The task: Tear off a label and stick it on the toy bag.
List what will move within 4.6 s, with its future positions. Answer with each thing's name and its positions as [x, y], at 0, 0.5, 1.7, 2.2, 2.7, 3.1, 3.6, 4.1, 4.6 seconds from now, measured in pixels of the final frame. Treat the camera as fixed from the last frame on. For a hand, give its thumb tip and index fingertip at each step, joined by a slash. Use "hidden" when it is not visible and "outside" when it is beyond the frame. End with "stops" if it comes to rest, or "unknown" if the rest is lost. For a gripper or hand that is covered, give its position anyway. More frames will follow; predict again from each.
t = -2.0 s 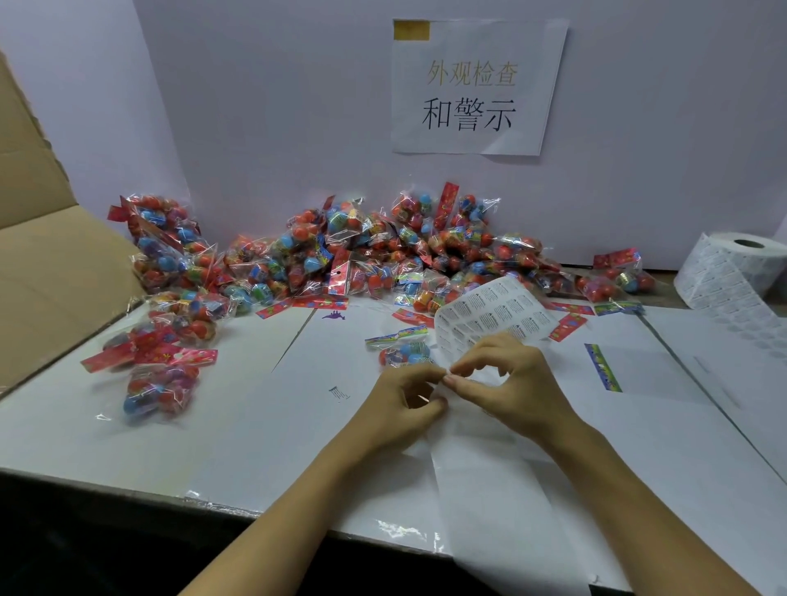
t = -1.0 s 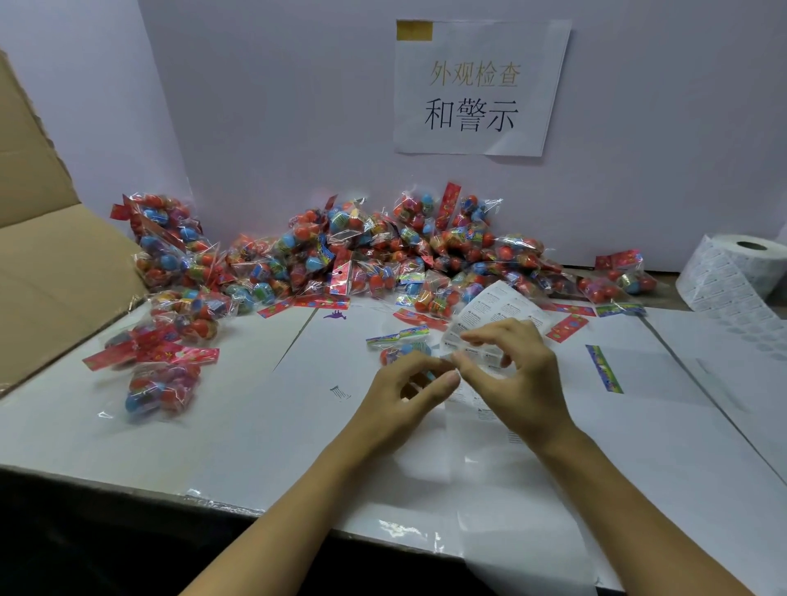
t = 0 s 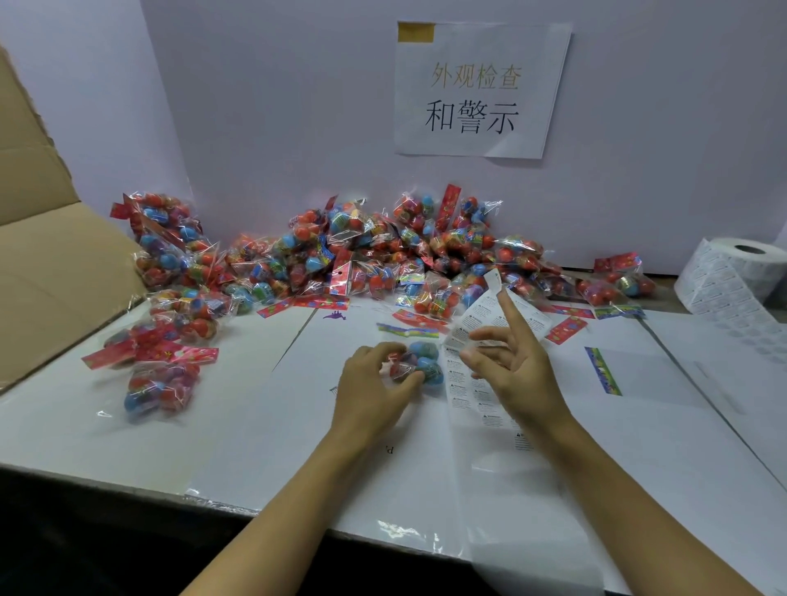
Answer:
toy egg bag with blue-green header: [414, 360] [439, 379] [423, 329] [421, 328] [417, 327] [418, 326] [420, 329] [417, 329] [424, 332]
small white label: [493, 281] [516, 283] [446, 353] [444, 354] stops
left hand: [420, 370]/[408, 346] [442, 357]/[426, 346] [436, 368]/[427, 325] [434, 362]/[425, 324] [430, 358]/[424, 322] [430, 350]/[419, 326] [430, 356]/[423, 328] [433, 359]/[419, 320] [423, 357]/[423, 327]
right hand: [461, 350]/[498, 287] [450, 364]/[514, 287] [455, 349]/[458, 350] [451, 353]/[454, 353] [464, 338]/[472, 321] [451, 350]/[457, 349] [472, 342]/[474, 330] [446, 355]/[455, 330] [477, 359]/[464, 326]

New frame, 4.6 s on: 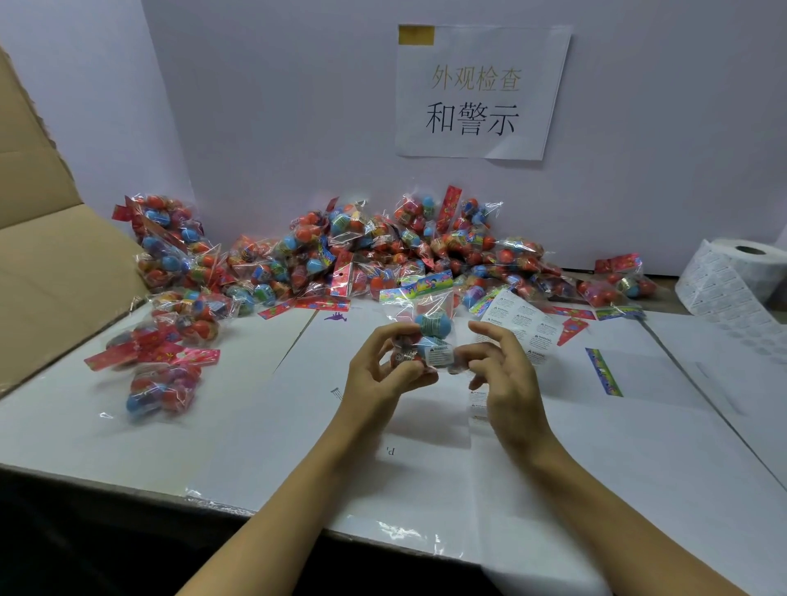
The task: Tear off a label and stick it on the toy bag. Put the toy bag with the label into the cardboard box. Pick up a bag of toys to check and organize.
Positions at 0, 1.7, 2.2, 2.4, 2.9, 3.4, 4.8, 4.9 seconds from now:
toy egg bag with blue-green header: [424, 333] [509, 374] outside hidden hidden hidden hidden hidden
toy egg bag with red header: hidden [432, 309] [432, 309] [432, 309] [432, 309] [432, 309] [426, 360] [428, 367]
left hand: [423, 358]/[424, 328] [453, 374]/[450, 357] unknown
right hand: [478, 360]/[464, 327] [540, 342]/[533, 347] outside unknown

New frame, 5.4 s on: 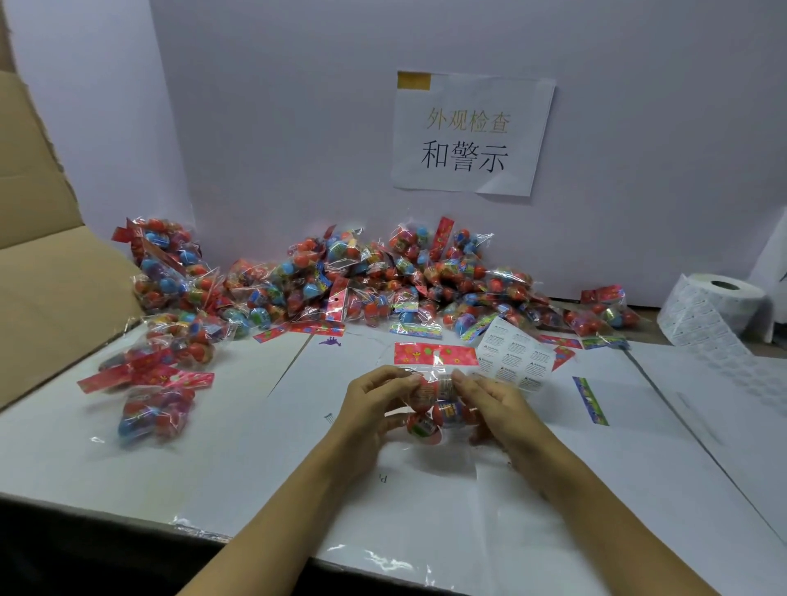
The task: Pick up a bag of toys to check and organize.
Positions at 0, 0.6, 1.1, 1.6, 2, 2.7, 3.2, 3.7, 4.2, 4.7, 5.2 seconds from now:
toy egg bag with red header: [437, 399] [439, 408] [447, 409] [437, 374] [437, 374] [438, 371] [440, 361] [439, 360] [435, 358] [442, 342] [438, 342]
left hand: [421, 379]/[424, 386] [431, 387]/[434, 395] [436, 385]/[441, 395] [427, 377]/[433, 370] [427, 377]/[433, 370] [423, 372]/[428, 376] [423, 378]/[423, 372] [439, 377]/[436, 381] [439, 382]/[445, 400] [424, 367]/[437, 378] [412, 361]/[431, 369]
right hand: [454, 371]/[439, 391] [444, 387]/[438, 395] [451, 384]/[446, 392] [455, 380]/[448, 368] [452, 380]/[449, 369] [446, 389]/[447, 374] [461, 369]/[444, 371] [465, 367]/[442, 370] [438, 385]/[434, 399] [455, 373]/[443, 391] [486, 351]/[441, 373]

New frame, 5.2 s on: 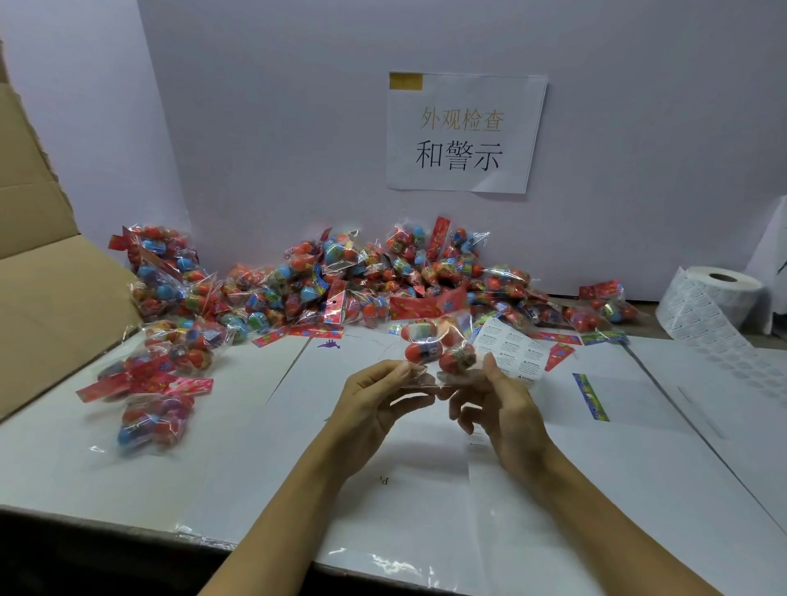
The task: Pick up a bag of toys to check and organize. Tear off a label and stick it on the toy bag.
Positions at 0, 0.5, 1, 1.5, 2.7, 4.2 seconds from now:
white label backing strip: [486, 450] [486, 450] [486, 450] [486, 450] [486, 450] [470, 440]
toy egg bag with red header: [437, 342] [427, 335] [456, 367] [431, 409] [444, 409] [388, 382]
left hand: [410, 362]/[429, 369] [406, 367]/[424, 369] [414, 407]/[447, 401] [419, 383]/[432, 391] [468, 437]/[468, 407] [457, 439]/[452, 424]
right hand: [484, 350]/[440, 373] [466, 363]/[465, 363] [468, 365]/[471, 356] [437, 385]/[438, 379] [487, 351]/[482, 347] [466, 413]/[453, 410]

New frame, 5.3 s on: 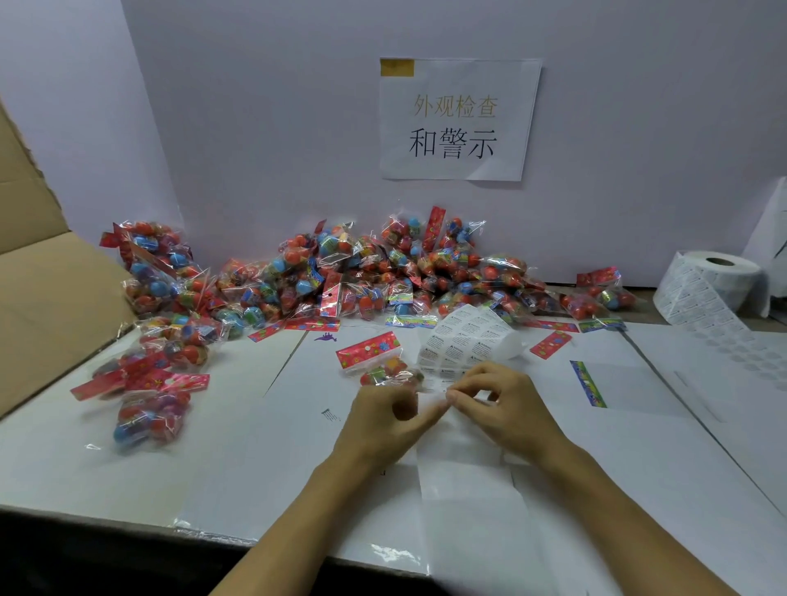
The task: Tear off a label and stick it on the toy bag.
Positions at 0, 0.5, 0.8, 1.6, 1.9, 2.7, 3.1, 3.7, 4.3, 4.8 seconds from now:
white label backing strip: [457, 424] [451, 430] [450, 432] [457, 431] [467, 421] [469, 436] stops
toy egg bag with red header: [385, 371] [385, 371] [385, 371] [385, 371] [385, 371] [385, 371] [385, 371] [385, 371] [380, 381] [423, 364]
small white label: hidden hidden hidden hidden [488, 354] [435, 394] [440, 394] [429, 390] [455, 333] [491, 316]
left hand: [445, 401]/[414, 419] [440, 401]/[439, 412] [437, 397]/[444, 404] [435, 408]/[446, 405] [448, 421]/[417, 386] [434, 377]/[439, 399] [432, 380]/[440, 386] [424, 393]/[433, 376] [379, 380]/[362, 359] [430, 373]/[406, 349]
right hand: [450, 395]/[449, 397] [444, 408]/[449, 398] [444, 407]/[445, 399] [454, 402]/[454, 405] [486, 355]/[491, 363] [432, 402]/[439, 356] [428, 411]/[436, 356] [442, 390]/[434, 385] [444, 380]/[460, 321] [456, 368]/[510, 306]

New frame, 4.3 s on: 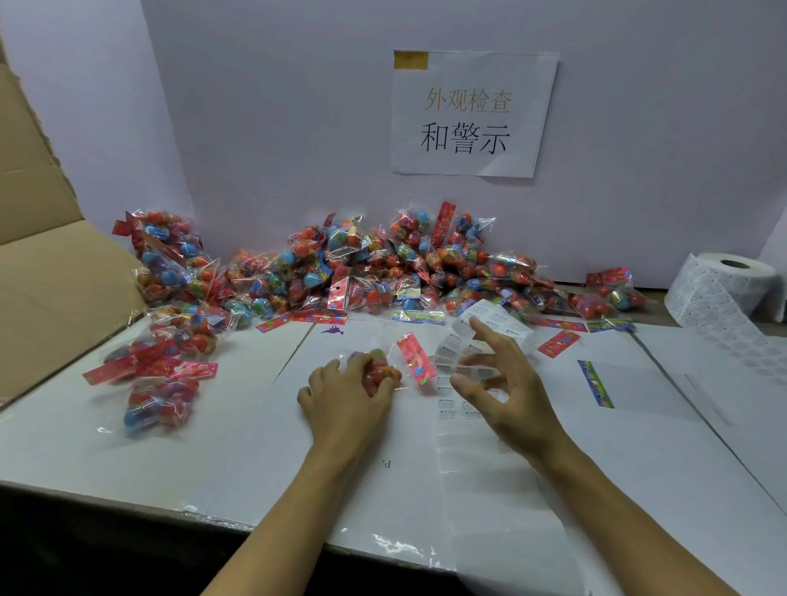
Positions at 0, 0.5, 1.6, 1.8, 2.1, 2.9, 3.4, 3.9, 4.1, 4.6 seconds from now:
toy egg bag with red header: [389, 372] [435, 354] [448, 378] [445, 370] [420, 350] stops
small white label: [464, 328] [500, 312] [522, 305] [536, 301] [479, 344] [447, 374] stops
left hand: [385, 374]/[369, 352] [437, 368]/[414, 343] [448, 383]/[444, 364] [453, 397]/[420, 328] [441, 373]/[420, 325] [443, 379]/[427, 330] [440, 378]/[424, 332] [439, 369]/[423, 332] stops
right hand: [451, 375]/[468, 316] [463, 363]/[519, 302] [471, 357]/[547, 296] [479, 348]/[556, 296] [488, 346]/[531, 302] [453, 376]/[494, 312] [449, 375]/[494, 310] [446, 372]/[490, 312] [449, 370]/[489, 314] [454, 372]/[488, 319]

